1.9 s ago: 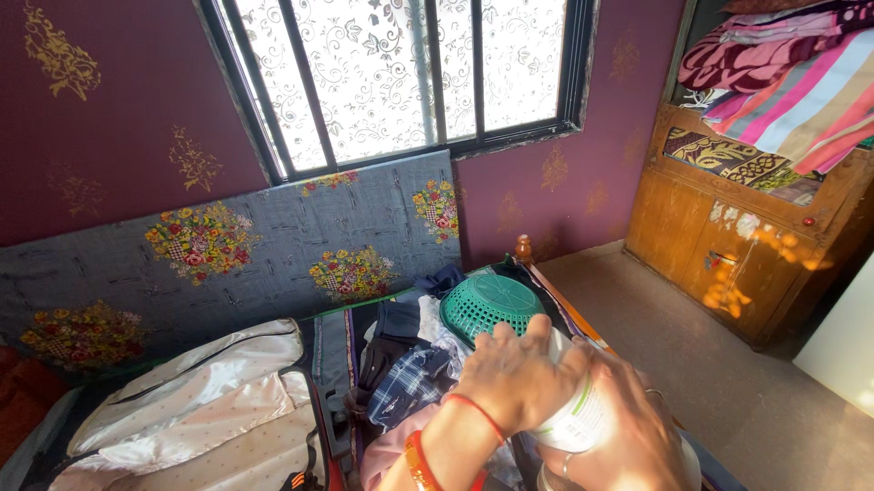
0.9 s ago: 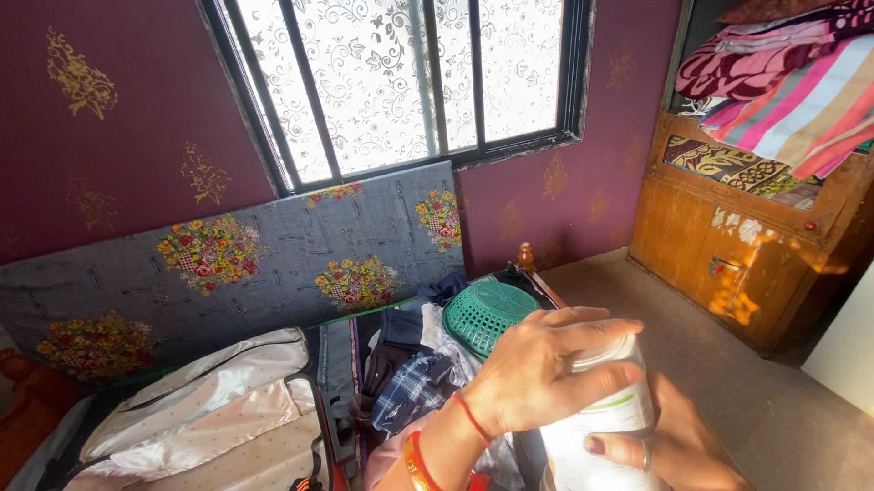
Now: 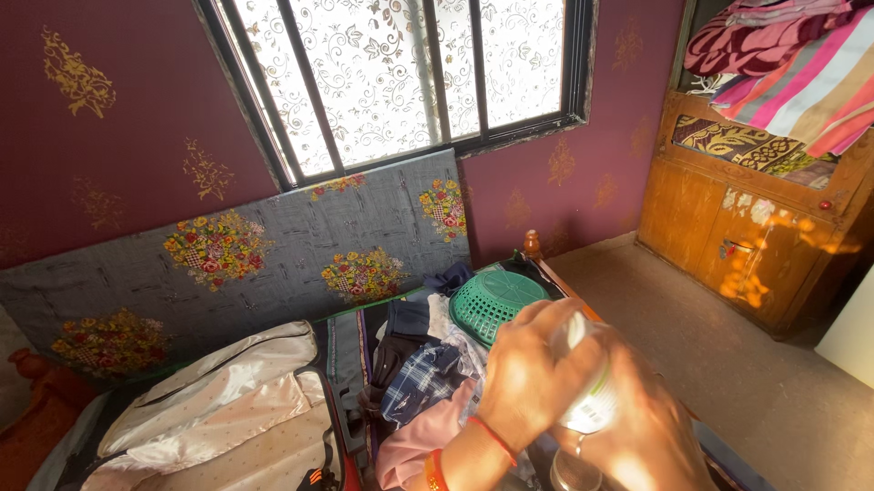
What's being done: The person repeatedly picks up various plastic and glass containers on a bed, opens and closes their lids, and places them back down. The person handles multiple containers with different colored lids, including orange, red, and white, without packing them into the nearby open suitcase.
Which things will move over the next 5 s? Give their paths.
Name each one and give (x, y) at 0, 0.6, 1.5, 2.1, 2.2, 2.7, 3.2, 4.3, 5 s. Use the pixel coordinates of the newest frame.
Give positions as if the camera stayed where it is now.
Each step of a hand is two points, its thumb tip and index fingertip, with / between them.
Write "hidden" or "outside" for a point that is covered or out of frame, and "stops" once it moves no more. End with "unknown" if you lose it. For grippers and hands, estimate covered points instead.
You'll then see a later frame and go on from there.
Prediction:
white plastic canister with white lid: (584, 389) (569, 390) (566, 385) (572, 385) (573, 384) (575, 386) (578, 389) (600, 409) (613, 394)
left hand: (594, 339)/(578, 300) (564, 423)/(554, 324) (585, 383)/(541, 329) (590, 365)/(537, 325) (589, 375)/(552, 343) (590, 414)/(563, 307) (601, 416)/(574, 296) (627, 380)/(602, 322) (657, 398)/(580, 316)
right hand: (560, 429)/(604, 324) (554, 437)/(580, 333) (559, 433)/(581, 327) (563, 430)/(579, 331) (565, 434)/(586, 326) (567, 443)/(598, 328) (565, 443)/(597, 325) (591, 438)/(607, 347) (597, 426)/(633, 342)

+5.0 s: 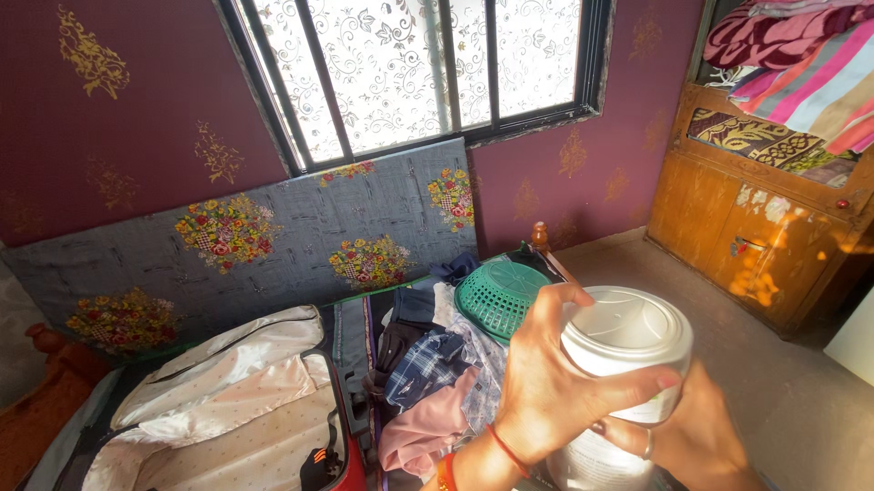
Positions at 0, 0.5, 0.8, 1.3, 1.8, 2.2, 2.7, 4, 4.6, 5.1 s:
white plastic canister with white lid: (617, 382) (612, 366) (623, 397) (618, 366) (608, 404) (601, 373) (618, 392) (611, 366) (609, 373) (618, 391)
left hand: (661, 384)/(587, 304) (668, 377)/(568, 285) (647, 401)/(600, 296) (637, 381)/(546, 279) (571, 352)/(569, 289) (638, 371)/(536, 277) (563, 329)/(539, 277) (648, 373)/(578, 302) (638, 373)/(574, 310) (643, 405)/(584, 331)
right hand: (600, 414)/(639, 333) (577, 405)/(601, 335) (625, 448)/(625, 346) (596, 404)/(660, 324) (623, 450)/(609, 347) (586, 423)/(634, 334) (608, 433)/(642, 334) (571, 410)/(587, 349) (582, 423)/(597, 340) (593, 441)/(596, 357)

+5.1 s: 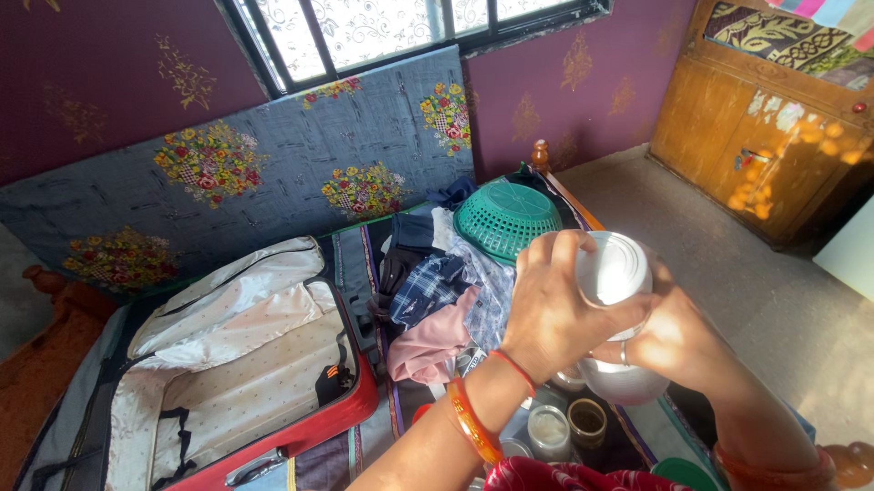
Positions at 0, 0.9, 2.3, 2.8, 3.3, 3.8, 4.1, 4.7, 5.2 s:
white plastic canister with white lid: (617, 303) (693, 362) (645, 401) stops
small ridged orange lid: hidden (367, 476) (367, 476) (367, 476) (367, 476) (367, 476) (363, 464) (552, 409) (579, 418)
left hand: (646, 313)/(588, 244) (690, 383)/(676, 294) (598, 396)/(595, 362) (464, 458)/(460, 443) outside outside (379, 481)/(370, 471) (539, 400)/(534, 385) (560, 407)/(561, 404)
right hand: (591, 349)/(598, 270) (703, 396)/(727, 322) (604, 404)/(604, 356) (501, 448)/(487, 402) (448, 485)/(436, 444) (443, 489)/(434, 449) (444, 478)/(436, 435) (558, 425)/(573, 407) (581, 434)/(595, 418)

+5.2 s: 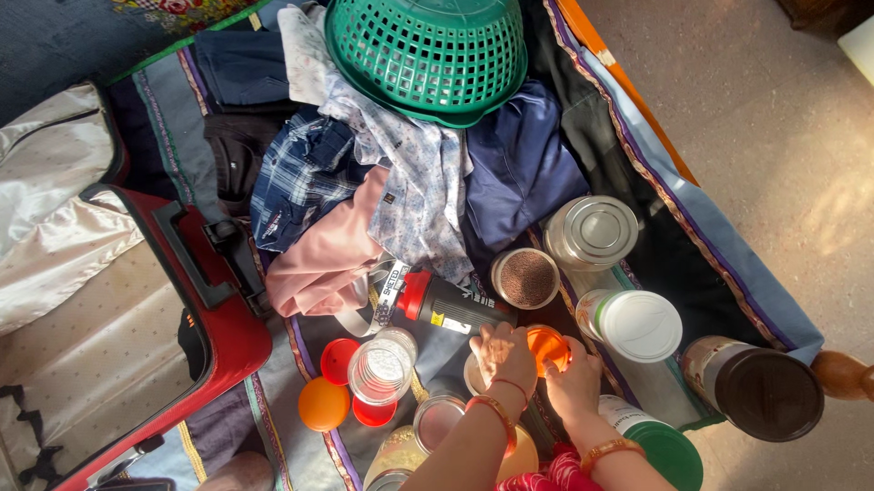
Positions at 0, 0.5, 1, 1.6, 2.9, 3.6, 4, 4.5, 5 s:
small ridged orange lid: (546, 349) (553, 353) (587, 382) hidden hidden hidden hidden outside (825, 413)
small clear jar: (550, 366) (557, 367) (585, 403) outside outside outside outside (789, 389) (695, 342)
left hand: (524, 350)/(524, 342) (543, 357)/(534, 335) (574, 386)/(546, 337) unknown
right hand: (548, 363)/(567, 338) (559, 359)/(573, 343) (564, 441)/(643, 359) unknown

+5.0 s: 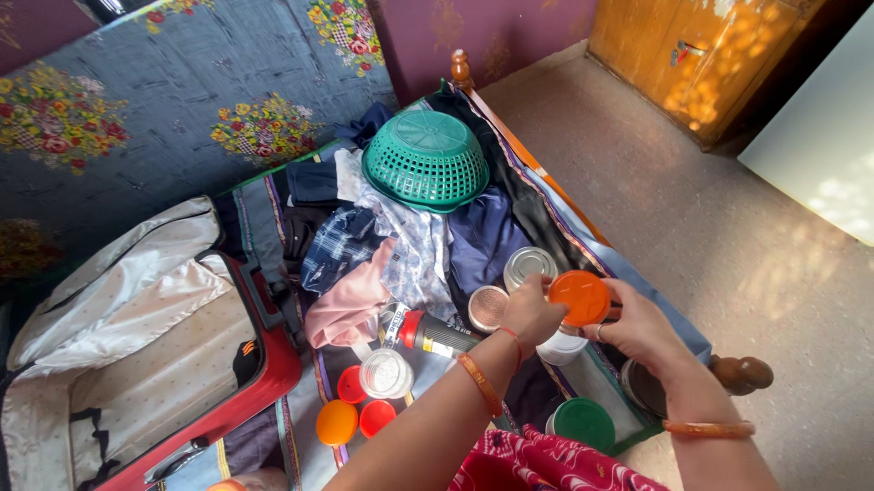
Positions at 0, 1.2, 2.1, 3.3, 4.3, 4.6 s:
small ridged orange lid: (578, 297) (565, 313) stops
small clear jar: (576, 323) (560, 332) stops
large smooth orange lid: (336, 423) (336, 423) (336, 423) (323, 413) (365, 349) (462, 309)
left hand: (562, 307)/(547, 281) (545, 327)/(540, 296) (374, 418)/(373, 375) (338, 436)/(311, 397) (386, 368)/(343, 329) (470, 339)/(453, 285)
right hand: (582, 333)/(596, 284) (574, 338)/(603, 289) (402, 404)/(388, 338) (361, 455)/(350, 406) (432, 409)/(435, 362) (481, 367)/(496, 328)

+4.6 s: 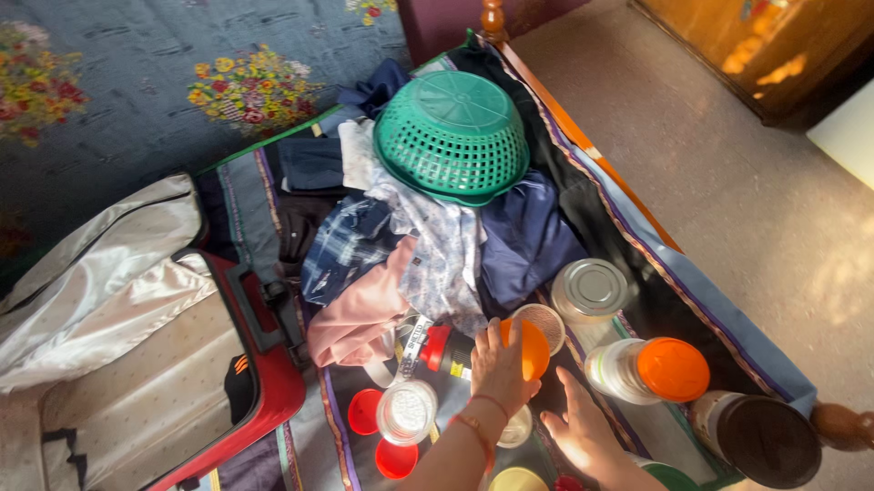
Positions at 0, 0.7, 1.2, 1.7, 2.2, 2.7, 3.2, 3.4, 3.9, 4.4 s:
large smooth orange lid: (526, 349) (554, 327) (549, 328) (549, 336) (726, 485) hidden hidden hidden hidden hidden
clear jar of brown seeds: (542, 327) (557, 352) (554, 353) (554, 365) (610, 351) outside outside outside outside outside
left hand: (536, 388)/(515, 316) (555, 365)/(551, 297) (551, 366)/(543, 298) (568, 383)/(517, 289) outside/(620, 303) unknown
right hand: (545, 418)/(562, 367) (557, 365)/(566, 326) (557, 370)/(565, 329) (526, 391)/(568, 318) (531, 388)/(580, 337) outside/(555, 473) outside/(598, 437) outside/(676, 445) outside/(769, 450) unknown

